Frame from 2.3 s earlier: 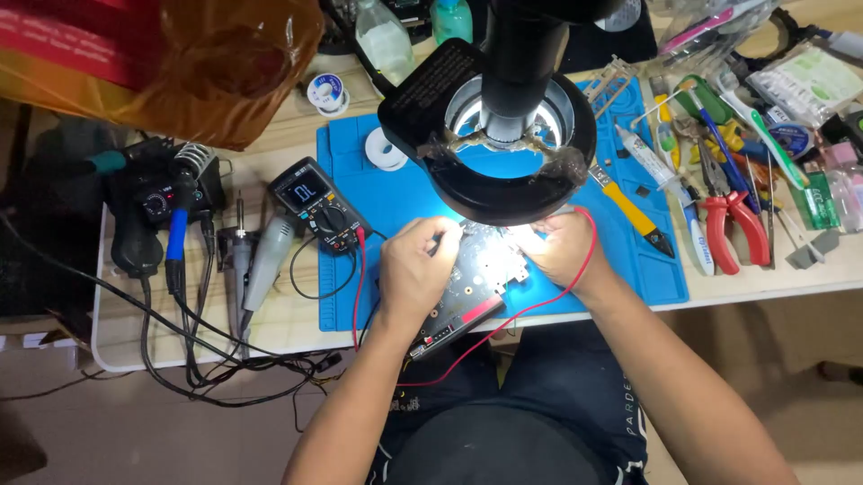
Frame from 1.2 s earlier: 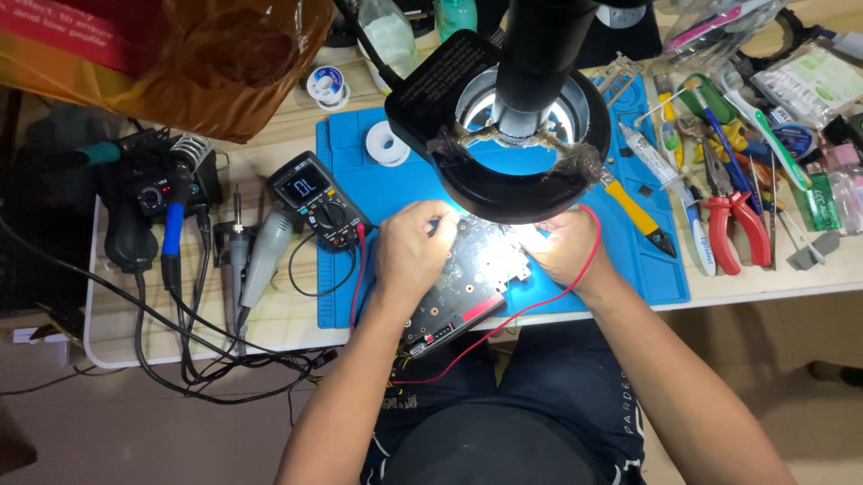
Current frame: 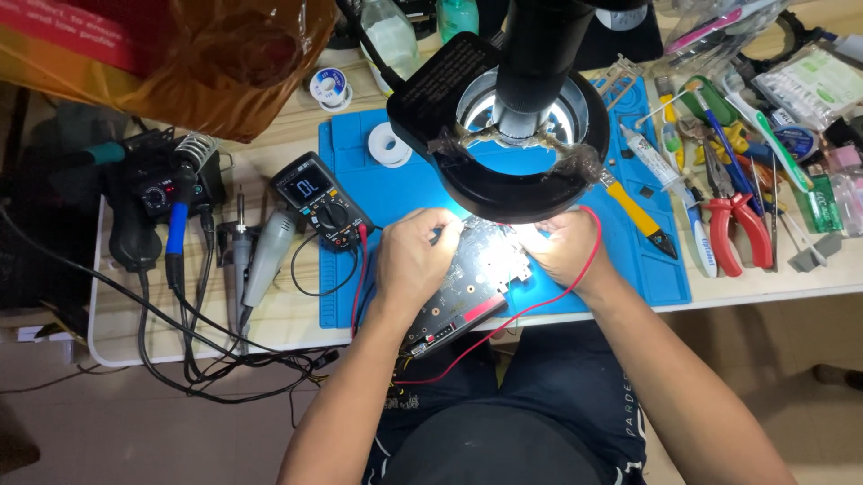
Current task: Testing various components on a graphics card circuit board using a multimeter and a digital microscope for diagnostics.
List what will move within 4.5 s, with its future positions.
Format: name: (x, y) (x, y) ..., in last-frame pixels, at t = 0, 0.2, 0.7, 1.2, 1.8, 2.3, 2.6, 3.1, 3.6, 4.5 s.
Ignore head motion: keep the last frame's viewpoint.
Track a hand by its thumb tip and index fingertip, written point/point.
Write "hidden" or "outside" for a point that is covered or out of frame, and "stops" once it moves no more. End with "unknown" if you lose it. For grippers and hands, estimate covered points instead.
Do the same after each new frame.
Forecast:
black multimeter probe: (437, 236) (437, 229) (431, 235) (418, 265) (454, 272) (465, 264) (467, 266) (451, 252) (456, 250) (388, 273)
left hand: (451, 225)/(455, 228) (452, 219)/(457, 221) (446, 226)/(452, 229) (430, 253)/(439, 253) (465, 256)/(462, 274) (475, 252)/(467, 270) (481, 259)/(473, 269) (465, 244)/(466, 249) (470, 242)/(473, 247) (402, 261)/(406, 262)

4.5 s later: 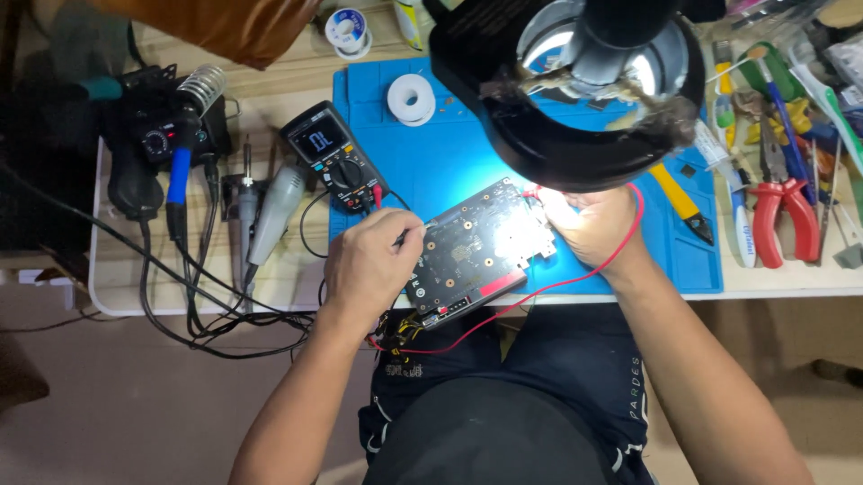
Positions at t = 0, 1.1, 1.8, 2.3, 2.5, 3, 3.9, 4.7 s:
black multimeter probe: (402, 240) (382, 260) (418, 272) (444, 281) (451, 278) (489, 268) (481, 271) hidden
left hand: (418, 228)/(422, 229) (395, 255)/(400, 256) (430, 283)/(424, 296) (442, 284)/(438, 291) (444, 284)/(443, 293) (489, 268)/(488, 272) (484, 274)/(478, 275) (505, 263)/(485, 272)

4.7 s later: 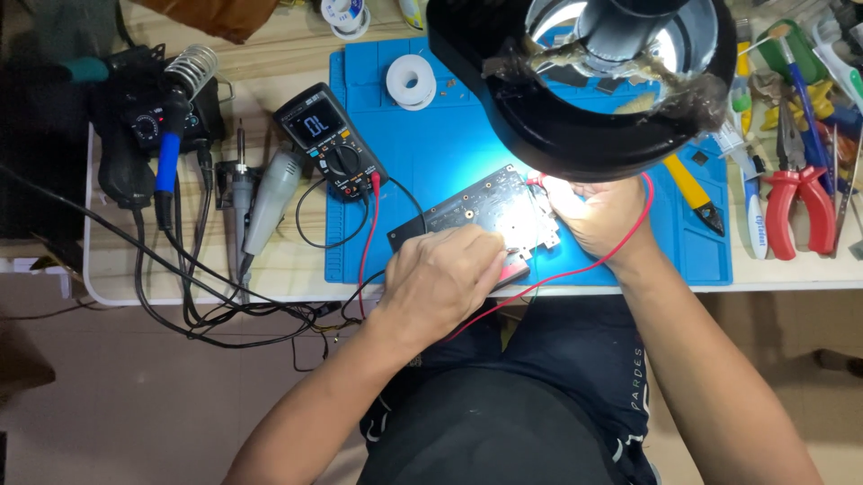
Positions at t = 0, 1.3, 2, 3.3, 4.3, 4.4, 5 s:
black multimeter probe: hidden (453, 262) (461, 247) (438, 277) stops
red multimeter probe: (556, 181) (554, 180) (562, 179) (582, 176) (584, 172) (586, 173) (593, 171)
left hand: (507, 255)/(487, 264) (446, 265)/(441, 268) (466, 241)/(467, 251) (429, 271)/(422, 281) (429, 268)/(428, 278) stops
right hand: (548, 165)/(550, 149) (545, 164)/(547, 142) (547, 180)/(550, 149) (535, 190)/(543, 153) (542, 178)/(540, 148) (541, 180)/(540, 148) (544, 173)/(538, 145)

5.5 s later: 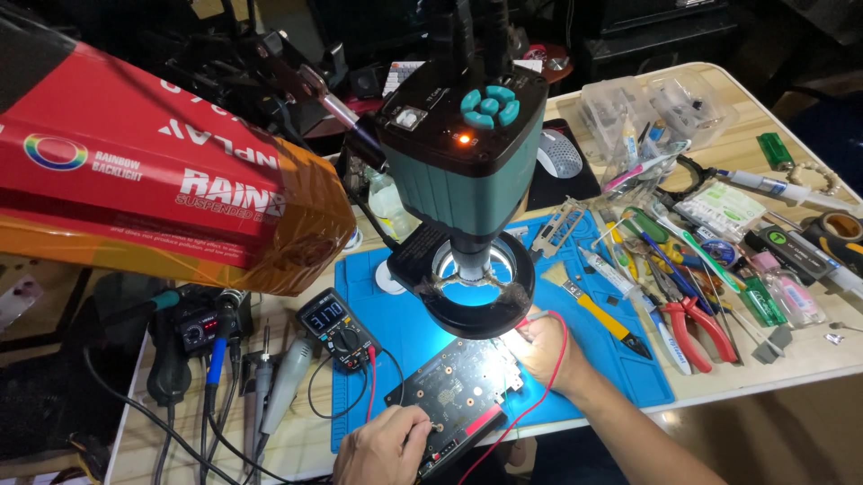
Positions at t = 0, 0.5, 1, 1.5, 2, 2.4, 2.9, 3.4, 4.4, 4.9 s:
black multimeter probe: (431, 427) (431, 428) (431, 428) (430, 428) (415, 426) (415, 420) (425, 406) (420, 414) (402, 416) (391, 408)
red multimeter probe: (526, 322) (531, 326) (532, 326) (531, 324) (531, 325) (531, 326) (520, 336) stops
left hand: (422, 424)/(424, 431) (421, 424)/(423, 431) (422, 424)/(424, 433) (421, 425)/(423, 432) (430, 415)/(429, 422) (427, 410)/(431, 412) (442, 392)/(443, 396) (431, 407)/(435, 411) (414, 410)/(418, 409) (404, 401)/(408, 399)
right hand: (497, 334)/(489, 309) (505, 342)/(497, 327) (497, 339)/(490, 325) (501, 342)/(493, 327) (497, 339)/(494, 329) (502, 348)/(498, 332) (492, 335)/(508, 342) (487, 333)/(497, 334) stops

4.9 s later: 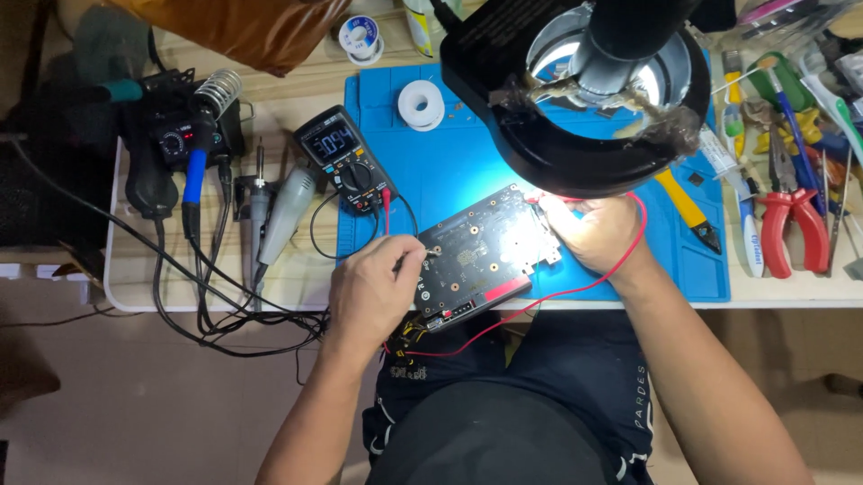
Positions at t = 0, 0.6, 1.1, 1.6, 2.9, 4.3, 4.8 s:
black multimeter probe: (402, 261) (399, 287) (388, 268) (387, 265) (402, 246) (442, 242) (455, 233)
left hand: (418, 256)/(422, 254) (417, 285)/(424, 284) (406, 268)/(412, 269) (403, 259)/(410, 258) (417, 236)/(421, 233) (455, 233)/(455, 238) (465, 222)/(464, 231)

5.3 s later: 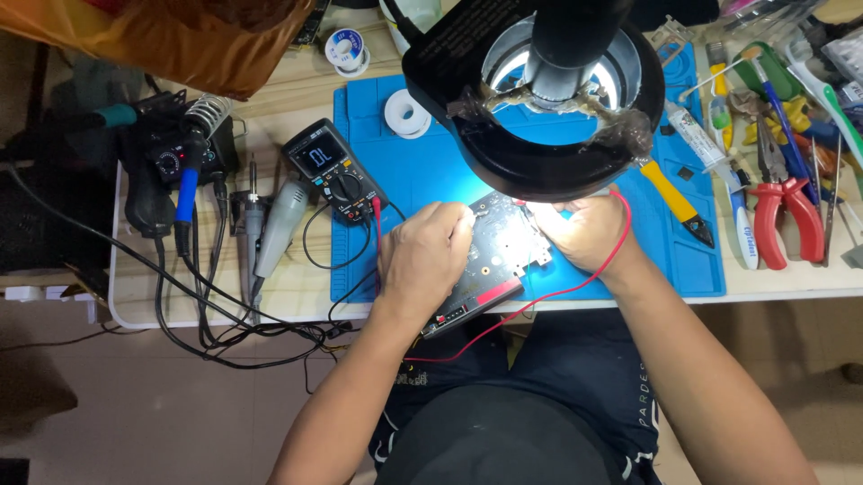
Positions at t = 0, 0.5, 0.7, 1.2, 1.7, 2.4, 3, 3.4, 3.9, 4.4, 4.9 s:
black multimeter probe: (456, 229) (458, 218) (449, 216) (454, 212) (456, 209) (457, 208) (462, 211) (464, 213) stops
red multimeter probe: (547, 202) (552, 204) (554, 205) (557, 206) (556, 205) (556, 204) (561, 206) (567, 202) stops
left hand: (461, 217)/(452, 236) (468, 210)/(468, 224) (462, 205)/(467, 213) (468, 205)/(473, 209) (472, 202)/(473, 204) (472, 203)/(472, 204) (479, 204)/(468, 214) (472, 207)/(464, 214) (470, 212)/(459, 227) (479, 212)/(465, 227) (477, 211)/(461, 228)
right hand: (518, 195)/(536, 202) (516, 196)/(537, 207) (516, 197)/(538, 208) (515, 194)/(544, 210) (514, 196)/(545, 212) (517, 196)/(547, 210) (527, 208)/(547, 220) (529, 207)/(528, 188) (529, 205)/(519, 195) (525, 214)/(519, 192) (526, 205)/(516, 190)

